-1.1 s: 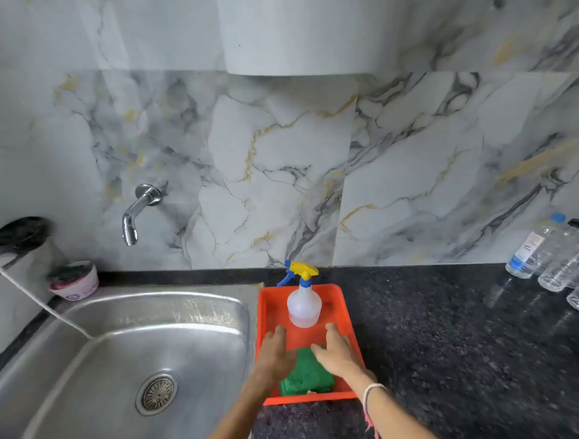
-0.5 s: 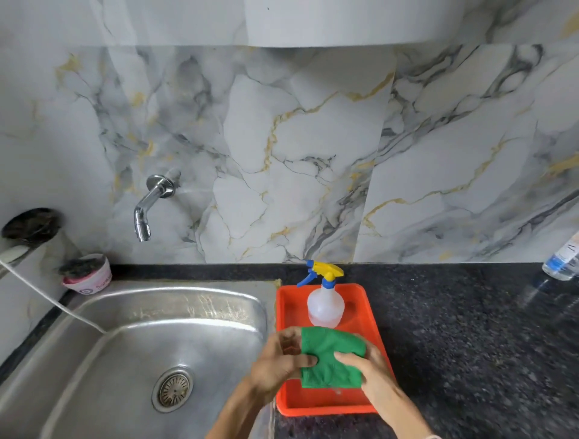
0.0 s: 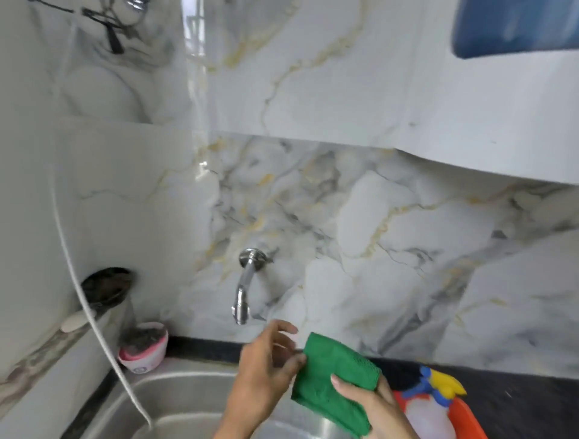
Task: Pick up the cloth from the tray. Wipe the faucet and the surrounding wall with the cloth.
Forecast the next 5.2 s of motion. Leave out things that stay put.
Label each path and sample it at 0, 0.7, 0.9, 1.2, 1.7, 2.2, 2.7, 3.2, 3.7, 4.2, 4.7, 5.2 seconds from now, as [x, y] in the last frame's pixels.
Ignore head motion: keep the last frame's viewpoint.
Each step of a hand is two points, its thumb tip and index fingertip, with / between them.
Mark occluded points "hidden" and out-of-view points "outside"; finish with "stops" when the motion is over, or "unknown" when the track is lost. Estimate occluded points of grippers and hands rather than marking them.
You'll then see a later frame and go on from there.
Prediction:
green cloth: [336, 382] [222, 277] [237, 263] [271, 278] [238, 280] [266, 256] [239, 269] [242, 295] [273, 337] [239, 310] [247, 268] [245, 332]
left hand: [304, 357]/[298, 335] [222, 216]/[221, 192] stops
right hand: [323, 391]/[323, 361] [228, 266]/[228, 265] [247, 264]/[240, 261] [274, 285]/[269, 277] [253, 276]/[237, 276] [261, 261]/[261, 249] [224, 283]/[236, 262] [237, 316]/[230, 296] [275, 327]/[270, 320] [250, 288]/[230, 291] [238, 270]/[245, 252] [238, 350]/[227, 326]

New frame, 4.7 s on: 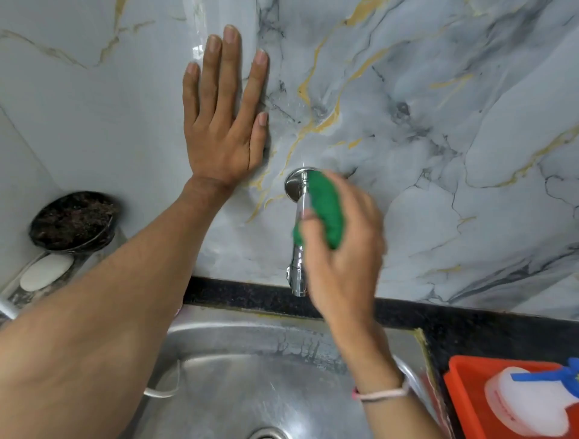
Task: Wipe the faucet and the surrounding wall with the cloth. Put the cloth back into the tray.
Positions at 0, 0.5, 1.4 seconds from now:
green cloth: [322, 211] [311, 309] outside
left hand: [255, 109]/[252, 47] [258, 107]/[253, 51] outside
right hand: [306, 214]/[313, 179] [301, 335]/[282, 302] outside

